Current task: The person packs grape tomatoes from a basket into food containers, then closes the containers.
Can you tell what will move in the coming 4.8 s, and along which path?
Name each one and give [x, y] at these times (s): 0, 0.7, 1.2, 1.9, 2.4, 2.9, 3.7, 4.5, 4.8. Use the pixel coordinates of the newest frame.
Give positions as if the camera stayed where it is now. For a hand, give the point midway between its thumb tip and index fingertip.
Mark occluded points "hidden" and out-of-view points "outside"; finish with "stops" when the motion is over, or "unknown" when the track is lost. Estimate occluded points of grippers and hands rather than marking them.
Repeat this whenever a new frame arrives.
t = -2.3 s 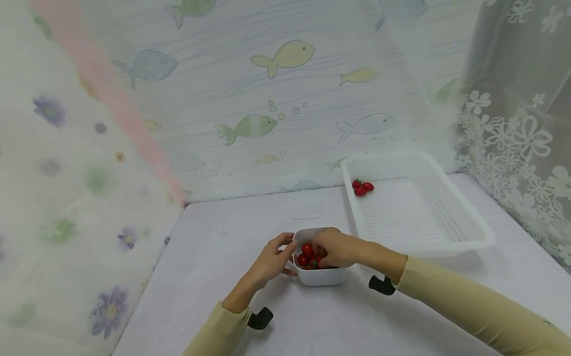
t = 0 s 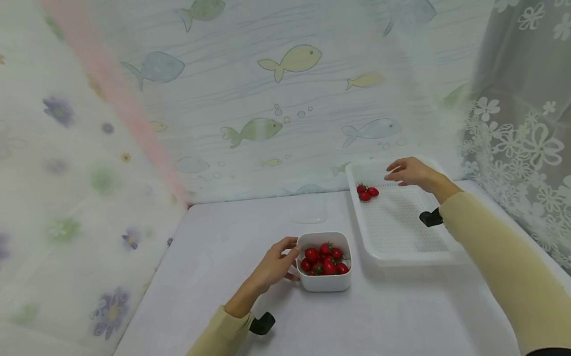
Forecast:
red grape tomato: [373, 192] [373, 192] [371, 192] [378, 197] [380, 195] [377, 199] [357, 220] [329, 246] [318, 258]
right hand: [383, 174] [376, 184] [369, 192] [373, 196] [372, 191] [371, 196] [353, 220] [326, 247] [313, 258]

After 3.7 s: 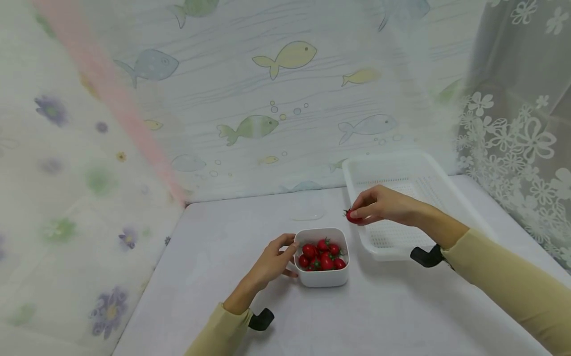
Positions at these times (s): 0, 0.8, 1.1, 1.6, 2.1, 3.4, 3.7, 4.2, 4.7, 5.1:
red grape tomato: [353, 216] [326, 243] [315, 254] [309, 260] [313, 267] stops
right hand: [349, 216] [323, 244] [310, 255] [306, 261] [316, 251] [378, 180] [383, 185] [373, 196] [362, 200] [359, 200]

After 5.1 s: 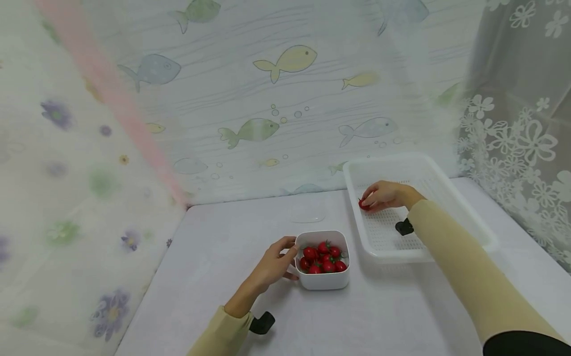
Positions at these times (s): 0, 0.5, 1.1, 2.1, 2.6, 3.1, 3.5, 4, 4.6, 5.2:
red grape tomato: [365, 204] [366, 196] [368, 187] [343, 218] [325, 248] [321, 251] stops
right hand: [360, 202] [362, 194] [365, 184] [341, 217] [322, 246] [316, 254] [324, 248] [352, 214] [372, 188] [385, 181]

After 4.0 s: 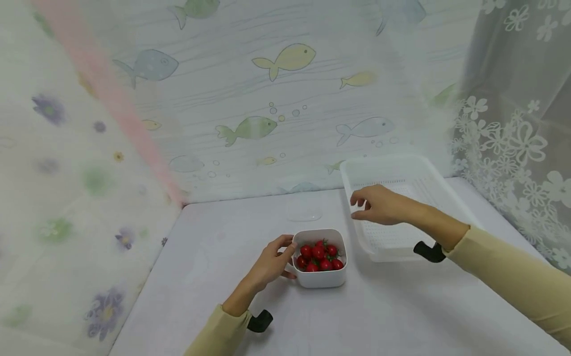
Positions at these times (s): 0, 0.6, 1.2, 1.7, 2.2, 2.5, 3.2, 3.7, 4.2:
red grape tomato: [374, 192] [374, 192] [374, 192] [374, 192] [369, 198] [362, 199] [358, 196] [351, 199] [336, 216]
right hand: [349, 212] [369, 187] [381, 181] [376, 189] [365, 200] [358, 199] [357, 193] [349, 198] [332, 217]

